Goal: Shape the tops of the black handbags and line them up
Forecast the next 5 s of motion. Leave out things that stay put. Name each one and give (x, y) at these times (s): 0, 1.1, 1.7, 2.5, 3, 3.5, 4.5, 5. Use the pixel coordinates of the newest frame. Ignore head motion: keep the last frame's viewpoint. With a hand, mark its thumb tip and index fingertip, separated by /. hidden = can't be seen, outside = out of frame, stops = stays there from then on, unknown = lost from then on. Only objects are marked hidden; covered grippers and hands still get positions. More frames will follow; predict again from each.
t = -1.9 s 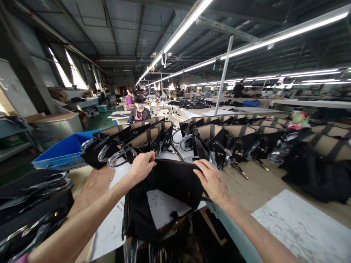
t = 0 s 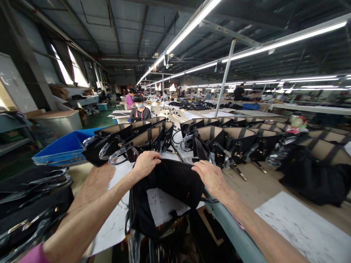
black handbag with wrapped handles: (163, 191) (175, 193) (168, 189) (165, 189) (175, 193) (184, 200) (173, 194) (174, 193)
left hand: (159, 161)/(162, 160) (157, 174)/(157, 155) (147, 165)/(155, 162) (150, 162)/(155, 162) (153, 177)/(152, 162) (159, 201)/(155, 178) (135, 177)/(142, 176) (144, 178)/(154, 168)
right hand: (192, 166)/(194, 171) (179, 170)/(179, 169) (170, 162)/(168, 164) (158, 162)/(162, 161) (165, 160)/(168, 162) (177, 159)/(180, 161) (175, 165)/(178, 169) (175, 165)/(181, 171)

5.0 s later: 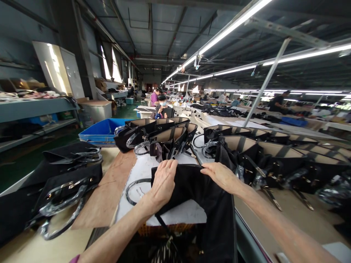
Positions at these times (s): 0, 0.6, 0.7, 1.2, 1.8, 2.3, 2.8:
black handbag with wrapped handles: (199, 197) (198, 197) (198, 195) (195, 196) (187, 193) (188, 191) (184, 193)
left hand: (169, 174)/(180, 167) (179, 168)/(181, 170) (180, 168)/(183, 170) (184, 177)/(186, 180) (181, 168)/(181, 171) (179, 166)/(180, 164) (177, 168)/(178, 166)
right hand: (201, 169)/(207, 177) (202, 168)/(207, 176) (202, 168)/(206, 176) (202, 167)/(205, 174) (196, 168)/(197, 168) (196, 167)/(201, 173) (190, 167)/(193, 171)

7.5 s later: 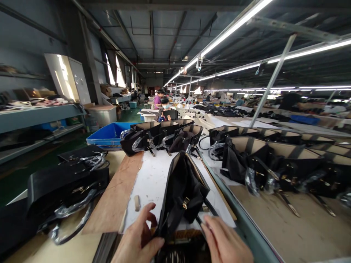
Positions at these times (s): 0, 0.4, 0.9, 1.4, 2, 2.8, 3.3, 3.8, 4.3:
black handbag with wrapped handles: (183, 196) (173, 194) (179, 199) (193, 206) (205, 217) (206, 213) (210, 215) (205, 213) (204, 211)
left hand: (157, 238)/(156, 206) (146, 213)/(151, 183) (194, 201)/(193, 206) (187, 207)/(189, 207) (192, 173)/(202, 169) (191, 168)/(194, 172) (202, 172)/(198, 172) (199, 164)/(196, 165) (199, 162)/(196, 165)
right hand: (200, 226)/(198, 216) (190, 191)/(192, 185) (200, 191)/(195, 188) (222, 192)/(212, 189) (231, 194)/(221, 182) (240, 195)/(227, 181) (242, 197)/(230, 184) (231, 193)/(232, 181) (231, 184)/(229, 176)

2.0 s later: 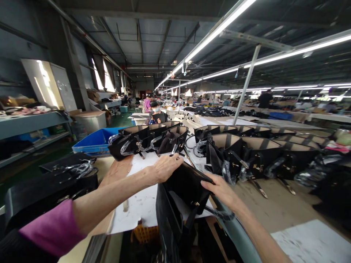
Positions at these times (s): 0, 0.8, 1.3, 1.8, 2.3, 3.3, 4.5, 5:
black handbag with wrapped handles: (181, 205) (182, 201) (185, 203) (183, 202) (182, 200) (183, 197) (182, 194) (180, 193)
left hand: (171, 169)/(180, 164) (171, 164)/(174, 167) (181, 167)/(178, 168) (179, 160)/(177, 162) (179, 159)/(177, 161) (177, 158)/(175, 160) (175, 160)/(175, 153) (175, 160)/(174, 153)
right hand: (202, 182)/(196, 174) (208, 182)/(201, 172) (210, 183)/(203, 174) (205, 182)/(205, 172) (205, 174)/(203, 168) (202, 167)/(201, 167) (194, 162)/(195, 167) (183, 159)/(184, 163)

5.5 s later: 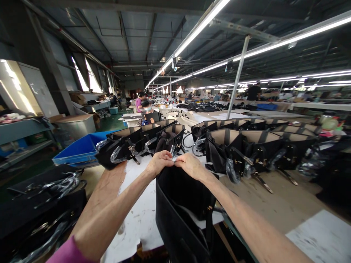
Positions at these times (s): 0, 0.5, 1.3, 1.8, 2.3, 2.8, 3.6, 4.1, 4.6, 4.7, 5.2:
black handbag with wrapped handles: (185, 210) (185, 215) (185, 212) (182, 212) (178, 211) (180, 208) (171, 214) (171, 213) (172, 209) stops
left hand: (175, 165)/(173, 159) (174, 165)/(173, 159) (188, 164)/(190, 156) (181, 170)/(174, 151) (139, 210)/(145, 198) (147, 192)/(154, 192) (152, 200)/(153, 190) (150, 194)/(153, 188) (151, 188)/(155, 186) (151, 188)/(154, 187) (175, 184)/(173, 182)
right hand: (175, 163)/(176, 169) (205, 172)/(207, 179) (213, 210)/(226, 226) (192, 175)/(193, 164) (185, 169)/(185, 170) (200, 174)/(205, 178) (164, 194)/(159, 196) (173, 185)/(176, 191) (172, 181)/(178, 185) (173, 181)/(179, 185) (187, 185)/(184, 176)

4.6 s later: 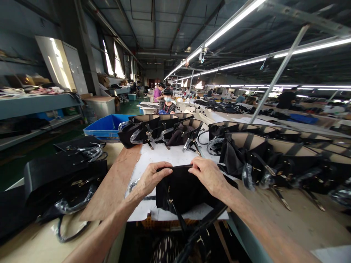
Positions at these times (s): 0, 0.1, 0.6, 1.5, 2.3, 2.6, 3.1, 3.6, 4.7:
black handbag with wrapped handles: (188, 192) (187, 191) (187, 192) (197, 195) (189, 198) (188, 199) (189, 198) (186, 197) (186, 195)
left hand: (172, 169)/(174, 169) (172, 170)/(173, 170) (192, 172)/(190, 170) (202, 172)/(195, 177) (184, 169)/(181, 174) (184, 169)/(182, 175) (187, 170)/(183, 176) (184, 169)/(181, 174) (184, 166)/(181, 173)
right hand: (190, 169)/(196, 173) (191, 169)/(196, 174) (205, 175)/(203, 167) (228, 178)/(234, 185) (203, 161)/(198, 154) (205, 165)/(201, 161) (203, 164)/(201, 164) (198, 161)/(197, 159) (200, 159)/(198, 161)

